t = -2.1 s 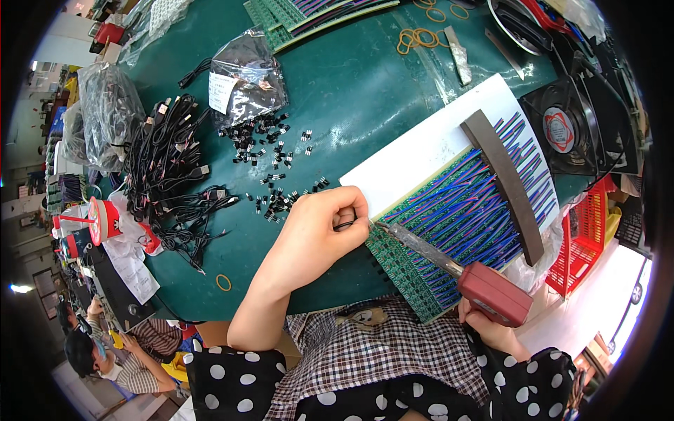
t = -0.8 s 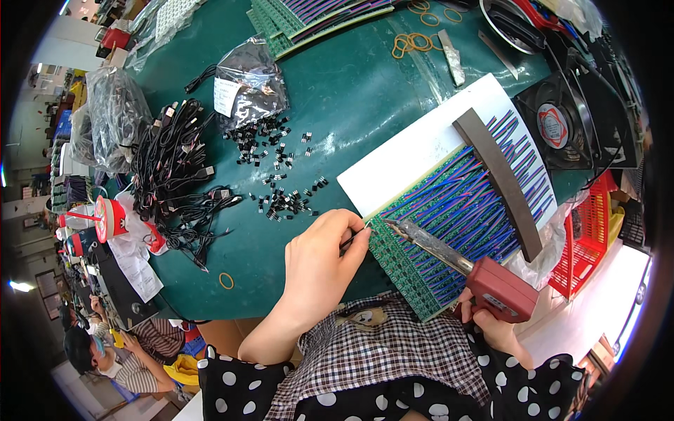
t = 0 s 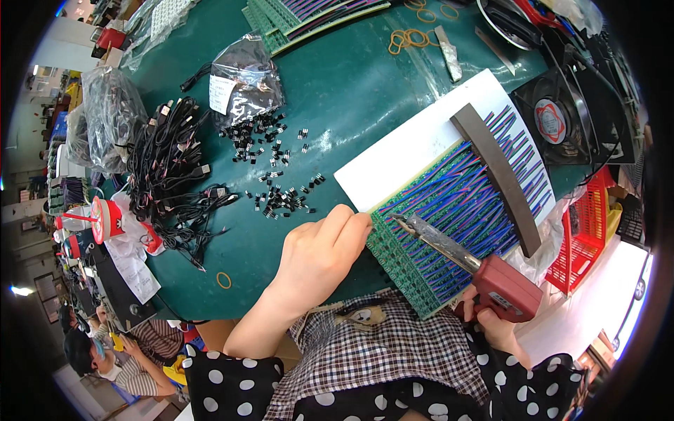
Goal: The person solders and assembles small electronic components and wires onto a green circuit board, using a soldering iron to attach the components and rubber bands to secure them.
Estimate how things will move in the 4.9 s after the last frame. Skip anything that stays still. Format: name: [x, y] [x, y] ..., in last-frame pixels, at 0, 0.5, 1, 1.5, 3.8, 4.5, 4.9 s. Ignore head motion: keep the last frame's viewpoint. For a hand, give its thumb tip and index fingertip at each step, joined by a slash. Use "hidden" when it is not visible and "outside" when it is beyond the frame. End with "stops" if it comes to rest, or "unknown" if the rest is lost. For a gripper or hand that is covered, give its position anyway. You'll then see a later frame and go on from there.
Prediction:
red soldering gun: [502, 286] [522, 299] [496, 291] [488, 291] hidden [575, 267] [513, 292]
coiled black USB cable: hidden hidden hidden hidden [288, 197] [267, 205] [350, 236]
left hand: [355, 239]/[358, 222] [354, 229]/[359, 219] [363, 230]/[357, 227] [361, 230]/[357, 224] [286, 206]/[277, 201] [260, 212]/[262, 202] [364, 241]/[360, 236]
right hand: [476, 321]/[472, 281] [493, 332]/[480, 293] [459, 321]/[465, 286] [454, 318]/[458, 289] [614, 264]/[633, 243] [554, 290]/[562, 253] [479, 320]/[485, 280]

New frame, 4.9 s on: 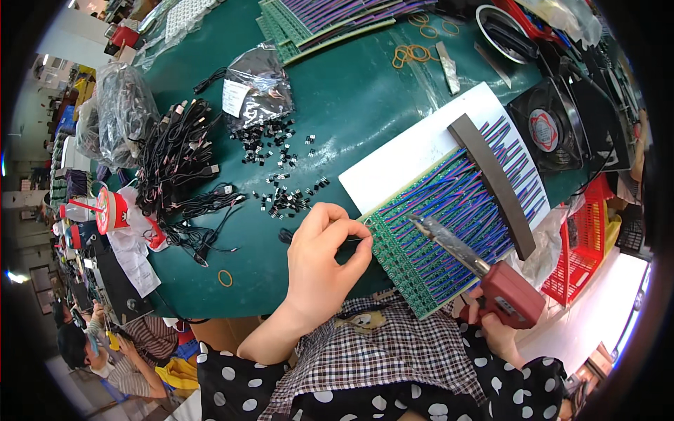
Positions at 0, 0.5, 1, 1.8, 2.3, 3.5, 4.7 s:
red soldering gun: [509, 293] [484, 296] [481, 295] [493, 292] [490, 294] [482, 304] [492, 296]
coiled black USB cable: [286, 236] [286, 236] [286, 236] [286, 236] [301, 207] [302, 195] [302, 195]
left hand: [366, 243]/[362, 237] [363, 236]/[360, 230] [362, 233]/[358, 228] [366, 231]/[363, 227] [368, 233]/[367, 228] [366, 225]/[383, 192] [364, 224]/[382, 190]
right hand: [477, 320]/[481, 282] [449, 317]/[454, 293] [448, 318]/[455, 285] [465, 318]/[467, 277] [466, 321]/[464, 281] [447, 328]/[460, 286] [458, 323]/[465, 282]

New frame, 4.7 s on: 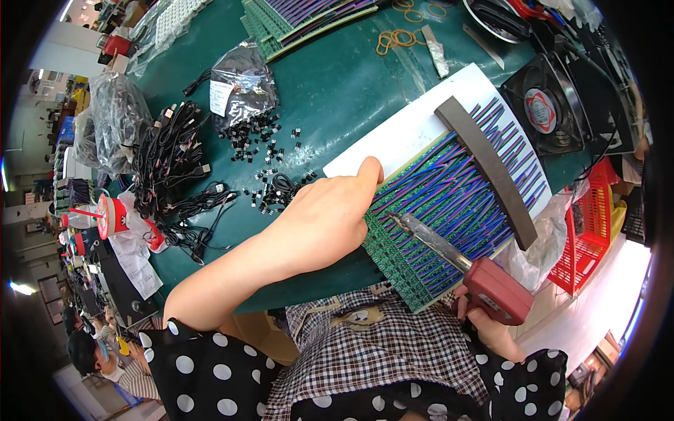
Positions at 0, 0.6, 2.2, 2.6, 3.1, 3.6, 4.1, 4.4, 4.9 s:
red soldering gun: [494, 289] [523, 276] [494, 290] [485, 291] [492, 295] [496, 294] [486, 297] [485, 296] [493, 289]
coiled black USB cable: hidden hidden [350, 232] [349, 233] [350, 232] [345, 247] [356, 243] [357, 241] [342, 233]
left hand: [353, 215]/[371, 180] [362, 223]/[359, 195] [360, 235]/[358, 229] stops
right hand: [458, 318]/[466, 275] [499, 302]/[503, 265] [459, 314]/[468, 279] [451, 314]/[459, 281] [453, 317]/[459, 289] [465, 321]/[468, 279] [452, 322]/[458, 288] [450, 320]/[460, 285] [457, 317]/[463, 282]

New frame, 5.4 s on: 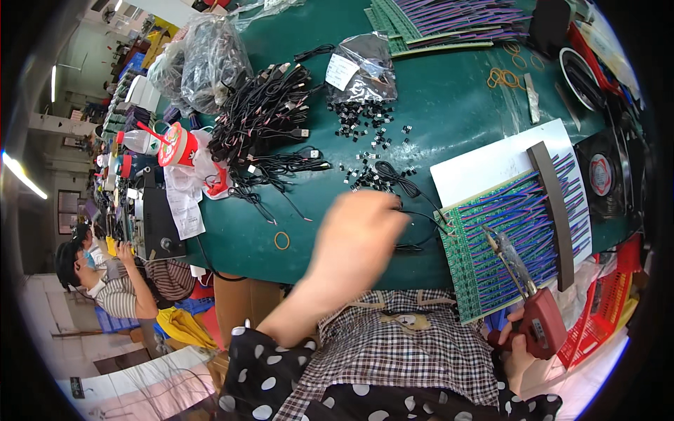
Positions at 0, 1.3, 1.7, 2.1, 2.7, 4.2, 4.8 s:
red soldering gun: [541, 320] [522, 329] [512, 333] [514, 334] [509, 335] [508, 340] [516, 340]
coiled black USB cable: [413, 219] [435, 233] [434, 235] [435, 235] [436, 235] [436, 258] [437, 259]
left hand: [389, 235]/[398, 223] [424, 257]/[443, 239] [425, 256]/[444, 240] [426, 257]/[444, 241] [428, 256]/[445, 241] [437, 249]/[442, 247] [439, 249]/[443, 249]
right hand: [517, 337]/[522, 309] [486, 343]/[500, 312] [475, 349]/[492, 317] [477, 350]/[496, 315] [478, 343]/[500, 312] [473, 356]/[494, 321] [479, 351]/[495, 323]

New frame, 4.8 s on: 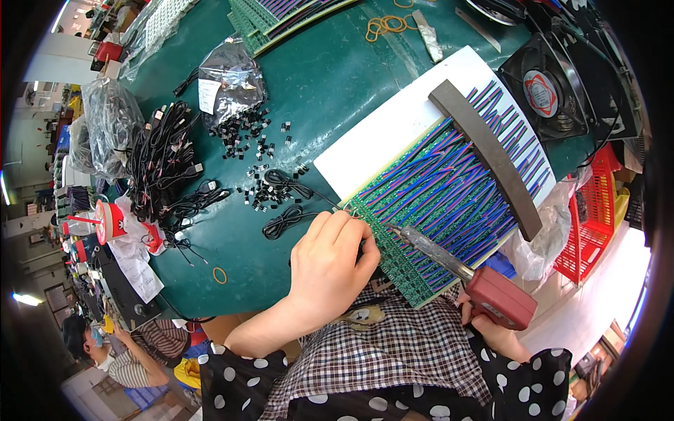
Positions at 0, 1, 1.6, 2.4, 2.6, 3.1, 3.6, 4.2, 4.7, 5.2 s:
red soldering gun: [497, 297] [499, 295] [497, 296] [489, 290] [492, 291] [508, 289] [520, 279] [519, 278] [514, 286] [503, 290]
coiled black USB cable: [361, 250] [366, 231] [363, 227] [368, 229] [370, 229] hidden hidden [321, 277] stops
coiled black USB cable: hidden hidden hidden hidden [181, 227] [181, 227] [181, 227] [179, 214] [225, 237] [237, 238]
left hand: [362, 238]/[363, 239] [352, 230]/[352, 224] [353, 228]/[348, 226] [356, 231]/[355, 228] [357, 231]/[355, 231] [356, 229]/[355, 228] [365, 239]/[361, 224] [196, 224]/[191, 218] [317, 239]/[319, 227] [360, 239]/[357, 233]
right hand: [459, 319]/[467, 286] [460, 318]/[467, 284] [460, 321]/[465, 285] [453, 319]/[462, 277] [454, 320]/[462, 280] [471, 318]/[477, 279] [494, 307]/[497, 267] [493, 306]/[494, 269] [479, 313]/[483, 280] [470, 320]/[479, 275]

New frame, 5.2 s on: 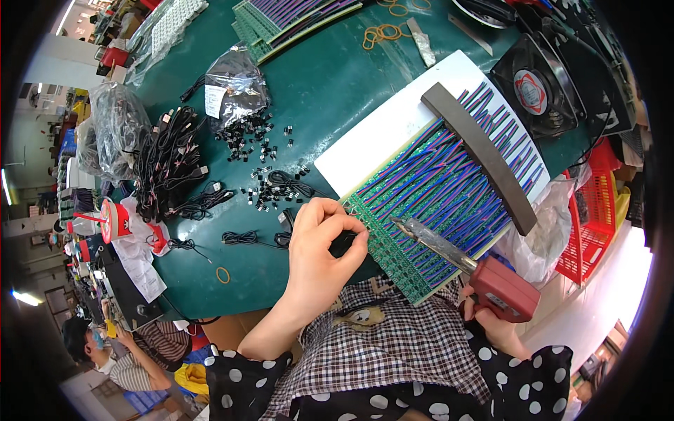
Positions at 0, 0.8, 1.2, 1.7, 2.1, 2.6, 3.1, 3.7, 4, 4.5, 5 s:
red soldering gun: [501, 286] [473, 261] [503, 268] [498, 289] [489, 294] [498, 295] [498, 298] [491, 300] [514, 285] [520, 270] [510, 275]
coiled black USB cable: [182, 244] [182, 244] [182, 244] [182, 244] [182, 244] [182, 244] [182, 244] [182, 244] [182, 244] [185, 247] [335, 298]
left hand: [360, 237]/[357, 231] [414, 305]/[416, 296] [369, 255]/[366, 251] [367, 240]/[366, 237] [367, 240]/[363, 237] [367, 240]/[363, 237] [371, 246]/[370, 240] [372, 246]/[371, 238] [375, 245]/[371, 238] [199, 266]/[199, 248] [368, 286]/[372, 277]
right hand: [469, 317]/[476, 272] [432, 302]/[439, 265] [451, 298]/[462, 273] [463, 321]/[468, 283] [459, 321]/[467, 278] [460, 320]/[462, 294] [467, 323]/[467, 296] [460, 328]/[468, 285] [478, 318]/[478, 286] [500, 300]/[497, 266] [454, 313]/[463, 278]

